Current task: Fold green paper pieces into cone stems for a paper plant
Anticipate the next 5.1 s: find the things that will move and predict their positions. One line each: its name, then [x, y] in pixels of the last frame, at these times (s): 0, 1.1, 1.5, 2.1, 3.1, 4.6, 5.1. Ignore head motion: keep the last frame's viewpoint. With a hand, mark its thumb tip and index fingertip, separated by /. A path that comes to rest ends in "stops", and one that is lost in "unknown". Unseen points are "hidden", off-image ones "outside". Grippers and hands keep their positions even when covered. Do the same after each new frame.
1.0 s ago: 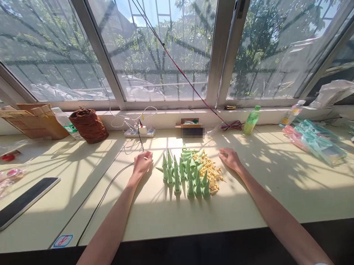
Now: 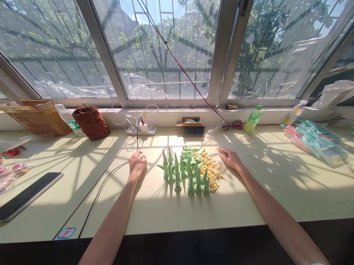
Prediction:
green paper cone: [164, 158] [164, 158] [164, 158] [148, 148] [175, 146] [185, 134] [185, 135]
left hand: [146, 153]/[143, 150] [159, 150]/[165, 151] [169, 157]/[168, 156] [152, 146]/[150, 145] [181, 149]/[178, 148] [191, 128]/[186, 130] [193, 130]/[185, 132]
right hand: [221, 154]/[218, 151] [216, 151]/[213, 151] [206, 162]/[203, 163] [207, 160]/[205, 160] [204, 160]/[200, 160] [195, 131]/[195, 130] [193, 134]/[194, 135]

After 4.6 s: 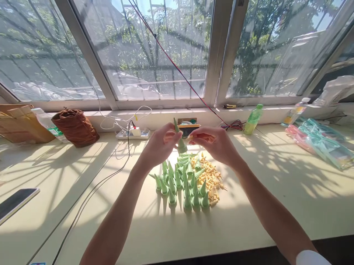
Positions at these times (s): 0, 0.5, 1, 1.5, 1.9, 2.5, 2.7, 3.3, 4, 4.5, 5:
green paper cone: [180, 140] [179, 142] [180, 143] [181, 143] [181, 143] [180, 146] [179, 146] [180, 145] [178, 144] [186, 135] [187, 139]
small yellow paper piece: [189, 140] [190, 141] [190, 143] [189, 143] [189, 142] [185, 147] [185, 147] [186, 147] [184, 147] [190, 143] [192, 137]
left hand: [186, 135]/[181, 137] [189, 137]/[179, 140] [188, 136]/[180, 140] [186, 137]/[180, 141] [188, 136]/[180, 140] [188, 139]/[179, 142] [187, 139]/[180, 142] [188, 138]/[183, 141] [187, 136]/[181, 140] [191, 139]/[186, 143] [184, 132]/[185, 139]
right hand: [191, 139]/[191, 137] [189, 142]/[190, 142] [189, 143]/[190, 144] [189, 144]/[190, 145] [189, 144]/[190, 146] [187, 148]/[189, 150] [187, 148]/[188, 150] [187, 144]/[192, 154] [186, 145]/[189, 152] [186, 141]/[197, 153] [192, 137]/[195, 145]

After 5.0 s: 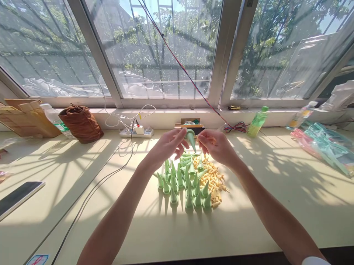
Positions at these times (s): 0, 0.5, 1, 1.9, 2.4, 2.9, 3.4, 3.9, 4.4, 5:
green paper cone: [191, 138] [191, 142] [192, 135] [193, 132] [192, 143] [193, 141] [190, 137] [194, 135] [193, 142] [196, 143]
left hand: [189, 131]/[189, 139] [197, 144]/[193, 136] [186, 128]/[187, 143] [196, 137]/[194, 139] [195, 136]/[192, 153] [198, 140]/[196, 144] [190, 128]/[191, 149] [201, 146]/[198, 145] [193, 133]/[192, 153] [200, 141]/[191, 147]
right hand: [196, 136]/[199, 145] [194, 136]/[203, 149] [199, 135]/[201, 144] [197, 134]/[203, 147] [198, 138]/[202, 147] [200, 133]/[204, 147] [199, 137]/[203, 148] [198, 134]/[208, 148] [198, 135]/[204, 147] [200, 131]/[205, 146]

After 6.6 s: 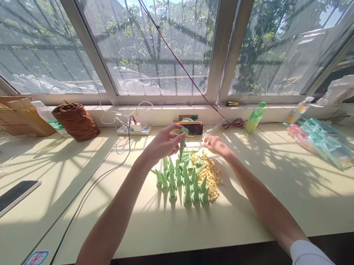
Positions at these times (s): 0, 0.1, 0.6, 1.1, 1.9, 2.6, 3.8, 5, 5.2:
green paper cone: [183, 138] [184, 140] [178, 136] [172, 130] [180, 131] [188, 130] [189, 134] [189, 135] [186, 133]
small yellow paper piece: [189, 136] [190, 138] [186, 135] [179, 128] [187, 130] [194, 131] hidden hidden hidden
small yellow paper piece: hidden hidden hidden [199, 137] [196, 130] [200, 130] [198, 131] [197, 132] [194, 133]
left hand: [189, 134]/[186, 131] [190, 136]/[187, 132] [187, 138]/[183, 128] [183, 134]/[176, 123] [189, 140]/[184, 123] [194, 136]/[192, 119] [195, 139]/[192, 125] stops
right hand: [202, 143]/[204, 143] [201, 147]/[202, 144] [202, 150]/[202, 151] [198, 137]/[198, 138] [199, 133]/[197, 128] [202, 131]/[201, 125] [200, 127]/[203, 140] [199, 129]/[202, 142] [195, 135]/[198, 132]

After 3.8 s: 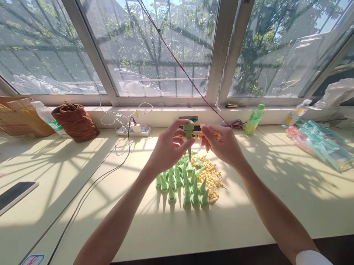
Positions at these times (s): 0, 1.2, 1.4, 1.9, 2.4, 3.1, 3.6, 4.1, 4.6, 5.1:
small yellow paper piece: [198, 132] [197, 134] [194, 134] [196, 133] [193, 134] [193, 136] [191, 135] [193, 136] stops
right hand: [200, 129]/[202, 142] [199, 131]/[202, 144] [195, 137]/[198, 134] [196, 133]/[201, 145] [195, 135]/[199, 143] [194, 136]/[197, 141] [193, 136]/[195, 139] [195, 134]/[198, 142] [195, 132]/[201, 144] [195, 131]/[201, 144]

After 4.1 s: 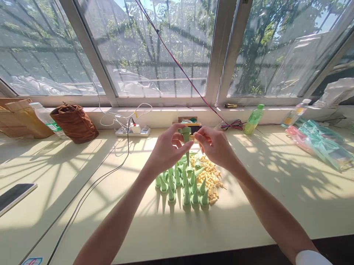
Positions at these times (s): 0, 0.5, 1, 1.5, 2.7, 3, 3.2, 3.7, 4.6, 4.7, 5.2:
green paper cone: [186, 138] [186, 137] [184, 135] [186, 133] [190, 138] [213, 151] stops
left hand: [195, 144]/[190, 130] [193, 142]/[192, 129] [193, 144]/[193, 130] [193, 140]/[194, 129] [191, 138]/[189, 135] [194, 142]/[193, 143] [196, 143]/[194, 145] [196, 144]/[195, 146] [198, 146]/[197, 149] [198, 146]/[197, 149] [191, 140]/[188, 143]
right hand: [194, 134]/[197, 142] [195, 132]/[200, 144] [194, 131]/[200, 145] [197, 127]/[202, 145] [201, 139]/[203, 138] [214, 150]/[216, 149] [214, 153]/[215, 152] [213, 153]/[217, 147] [200, 164]/[196, 163] [201, 163]/[197, 162] [205, 157]/[204, 156]

